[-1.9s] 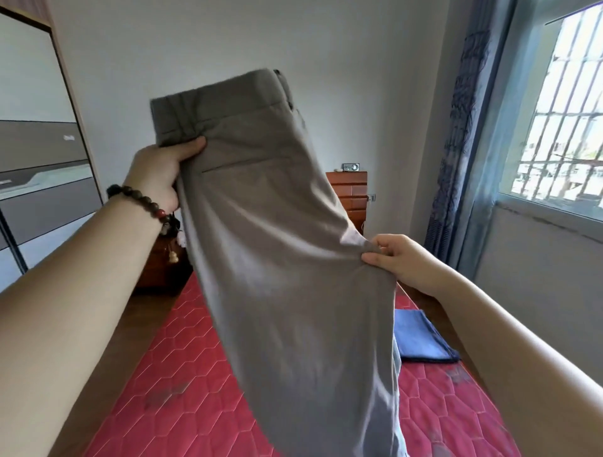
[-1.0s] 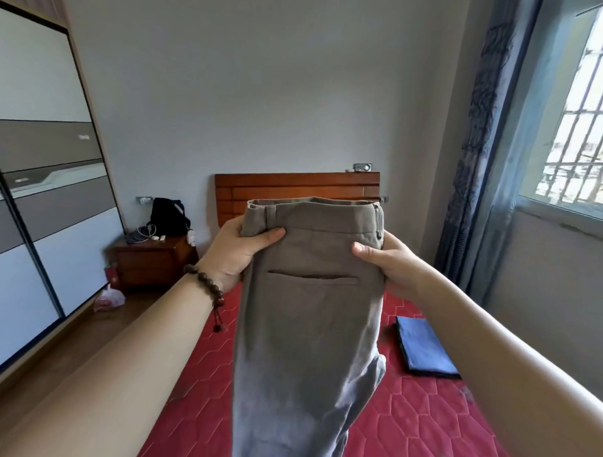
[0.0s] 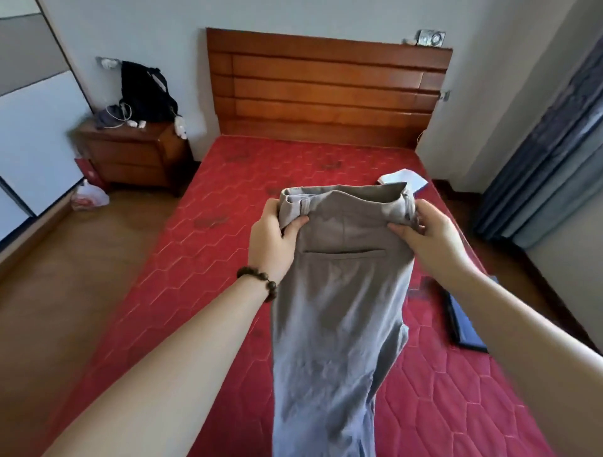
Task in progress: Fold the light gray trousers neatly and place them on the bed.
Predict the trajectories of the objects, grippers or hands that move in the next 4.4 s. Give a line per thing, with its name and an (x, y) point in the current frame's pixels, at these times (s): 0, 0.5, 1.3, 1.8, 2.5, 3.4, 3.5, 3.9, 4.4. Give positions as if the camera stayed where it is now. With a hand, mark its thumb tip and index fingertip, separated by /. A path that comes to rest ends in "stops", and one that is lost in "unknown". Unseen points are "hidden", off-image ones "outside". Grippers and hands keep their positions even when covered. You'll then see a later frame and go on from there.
light gray trousers: (334, 330) (321, 315) (311, 318) (313, 316) (314, 361) (317, 391) (320, 392) stops
left hand: (302, 214)/(291, 211) (300, 241)/(281, 228) (290, 299)/(283, 292) (302, 300)/(298, 287) (312, 423)/(309, 402) outside outside outside outside
right hand: (389, 226)/(401, 225) (344, 244)/(355, 228) (325, 297)/(329, 283) (307, 298)/(307, 283) (319, 417)/(320, 400) outside outside outside outside

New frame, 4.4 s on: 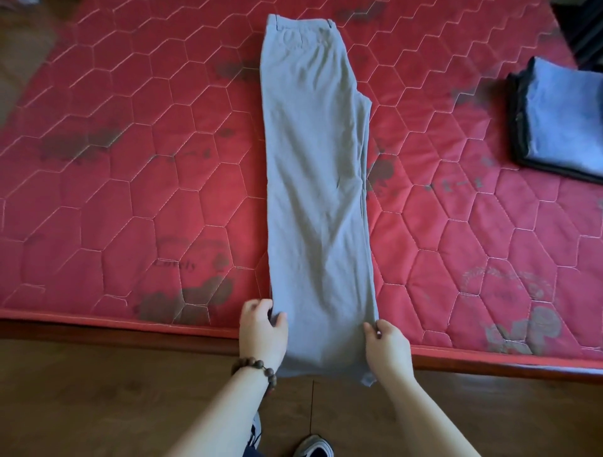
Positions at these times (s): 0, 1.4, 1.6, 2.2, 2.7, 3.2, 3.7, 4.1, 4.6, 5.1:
light gray trousers: (317, 198) (315, 163) (316, 160) (319, 133) (318, 120) (319, 116) (323, 100) (319, 114) (320, 133) (321, 153)
left hand: (278, 313)/(274, 316) (277, 136)/(275, 140) (277, 111)/(276, 122) (277, 79)/(277, 76) (272, 54)/(273, 54) (278, 53)/(262, 37) (295, 69)/(276, 50) (297, 72)/(278, 49) (319, 130)/(311, 115) (314, 176)/(302, 157)
right hand: (370, 322)/(375, 341) (358, 145)/(355, 155) (353, 120)/(355, 122) (366, 96)/(368, 99) (341, 60)/(345, 63) (354, 56)/(359, 47) (305, 34)/(306, 21) (310, 57)/(314, 40) (325, 121)/(331, 101) (332, 172)/(341, 153)

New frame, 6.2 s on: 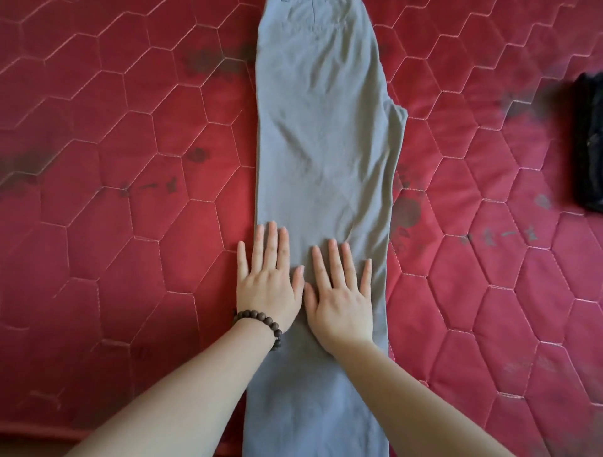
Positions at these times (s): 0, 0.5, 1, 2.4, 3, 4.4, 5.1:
light gray trousers: (322, 221) (322, 261) (326, 289) (322, 180) (322, 220) (319, 186) (319, 187)
left hand: (298, 263)/(280, 228) (298, 397)/(283, 349) outside/(242, 411) (274, 287)/(273, 296) (272, 356)/(267, 368) (262, 170)/(254, 186) (268, 298)/(275, 300)
right hand: (310, 281)/(318, 250) (312, 392)/(323, 348) (364, 447)/(395, 403) (367, 283)/(363, 301) (362, 356)/(358, 356) (362, 175)/(365, 181) (367, 308)/(374, 314)

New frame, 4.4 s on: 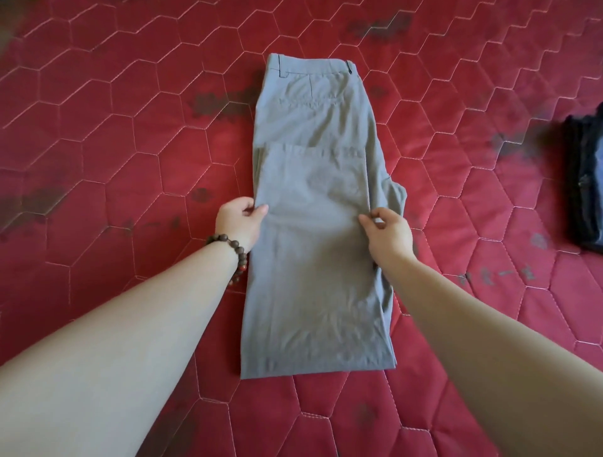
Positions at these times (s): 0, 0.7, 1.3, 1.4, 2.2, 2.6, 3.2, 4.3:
light gray trousers: (318, 226) (318, 228) (322, 270) (323, 271) (319, 278) (321, 271) (323, 270) (322, 276)
left hand: (263, 210)/(255, 226) (267, 340)/(274, 340) (267, 362)/(276, 360) (265, 359)/(274, 357) (273, 246)/(274, 246) (265, 270)/(264, 277) (273, 379)/(256, 402) (301, 232)/(297, 195)
right hand: (360, 215)/(363, 221) (366, 352)/(374, 358) (360, 436)/(363, 426) (366, 433)/(365, 430) (358, 258)/(358, 258) (356, 283)/(357, 296) (372, 393)/(394, 411) (316, 229)/(321, 196)

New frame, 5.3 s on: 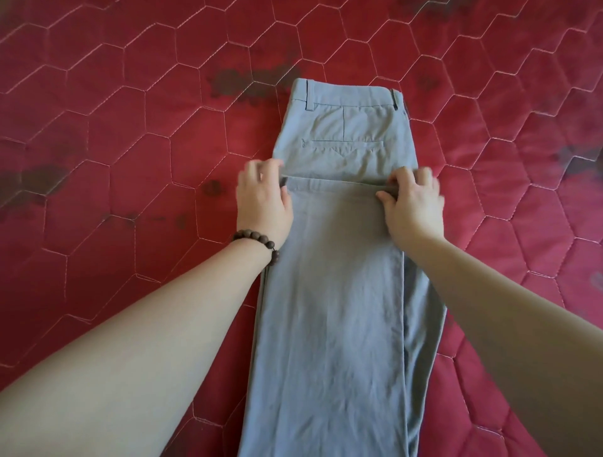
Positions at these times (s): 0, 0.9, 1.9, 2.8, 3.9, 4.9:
light gray trousers: (341, 278) (341, 279) (347, 294) (340, 229) (344, 215) (346, 216)
left hand: (278, 188)/(278, 167) (314, 426)/(318, 368) (271, 303)/(315, 285) (279, 251)/(283, 247) (311, 239)/(318, 220) (231, 299)/(230, 301)
right hand: (386, 191)/(395, 186) (332, 412)/(332, 364) (410, 332)/(365, 315) (393, 267)/(392, 281) (341, 234)/(340, 205) (391, 319)/(374, 274)

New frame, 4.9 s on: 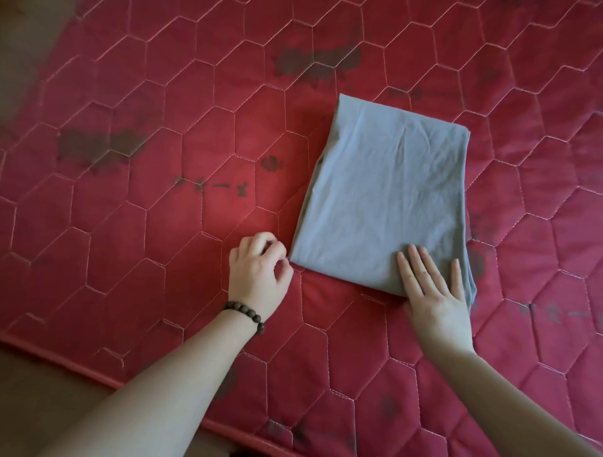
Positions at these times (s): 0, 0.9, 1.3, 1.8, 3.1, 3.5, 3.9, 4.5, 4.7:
light gray trousers: (388, 200) (380, 213) (375, 215) (378, 207) outside outside outside outside outside
left hand: (280, 261)/(280, 262) (371, 154)/(377, 119) (363, 141)/(364, 108) (353, 197)/(342, 161) outside outside outside outside outside
right hand: (419, 297)/(409, 255) (402, 170)/(411, 140) (417, 157)/(426, 128) (420, 214)/(440, 187) outside outside outside outside outside

